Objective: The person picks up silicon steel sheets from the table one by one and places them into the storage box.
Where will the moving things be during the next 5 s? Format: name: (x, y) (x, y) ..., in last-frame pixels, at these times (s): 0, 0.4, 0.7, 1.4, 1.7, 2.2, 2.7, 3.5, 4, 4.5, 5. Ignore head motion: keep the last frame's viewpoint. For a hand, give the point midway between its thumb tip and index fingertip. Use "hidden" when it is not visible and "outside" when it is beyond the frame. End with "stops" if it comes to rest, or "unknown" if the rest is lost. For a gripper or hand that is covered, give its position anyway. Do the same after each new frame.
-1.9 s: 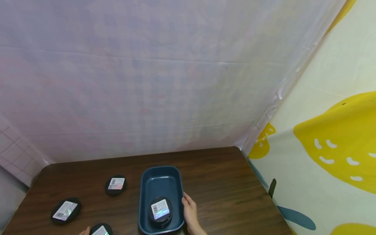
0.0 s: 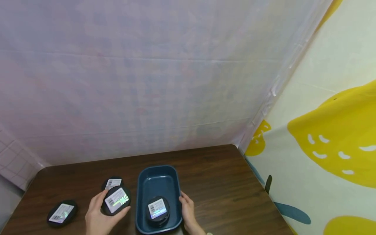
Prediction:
round black labeled silicon steel sheet: (116, 200) (125, 191) (134, 183) (148, 177) (151, 177) (154, 178) (156, 178) (158, 183) (158, 185) stops
left hand: (118, 198) (126, 187) (136, 180) (149, 174) (153, 174) (155, 175) (156, 176) (159, 182) (159, 184) (159, 185) (156, 175)

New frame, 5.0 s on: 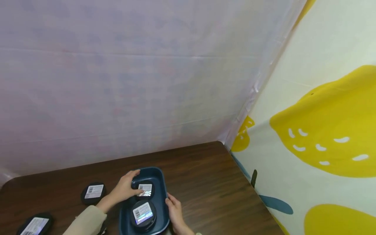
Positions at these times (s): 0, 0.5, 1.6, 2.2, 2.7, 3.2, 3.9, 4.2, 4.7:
round black labeled silicon steel sheet: (94, 193) (94, 193) (94, 193) (94, 193) (95, 191) (103, 183) (121, 177) (131, 174) (138, 176)
left hand: (141, 179) (127, 176) (92, 194) (91, 195) (92, 192) (101, 185) (119, 177) (129, 174) (136, 176)

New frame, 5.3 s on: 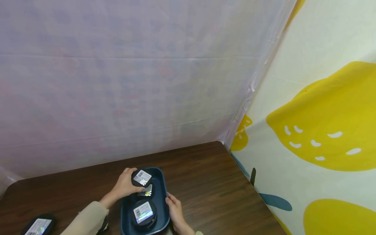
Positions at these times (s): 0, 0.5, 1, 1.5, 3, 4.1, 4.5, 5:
round black labeled silicon steel sheet: (142, 178) (144, 182) (146, 185) stops
left hand: (140, 178) (141, 182) (143, 185) (143, 186) (111, 184) (35, 221) (34, 229) (38, 230)

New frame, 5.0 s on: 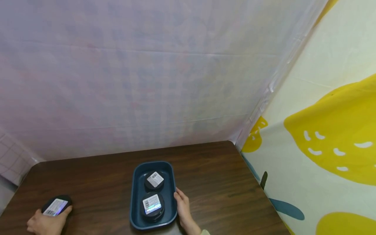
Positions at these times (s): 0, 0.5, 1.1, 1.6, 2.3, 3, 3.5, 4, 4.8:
round black labeled silicon steel sheet: (56, 208) (59, 194) (69, 178) (80, 171) (104, 158) (126, 153) (139, 153) (145, 155) (149, 162)
left hand: (54, 209) (57, 194) (66, 177) (77, 171) (102, 159) (124, 153) (137, 152) (143, 154) (148, 162)

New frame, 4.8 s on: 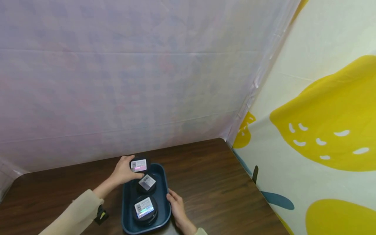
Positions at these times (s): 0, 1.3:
round black labeled silicon steel sheet: (139, 165) (145, 179)
left hand: (138, 166) (145, 179)

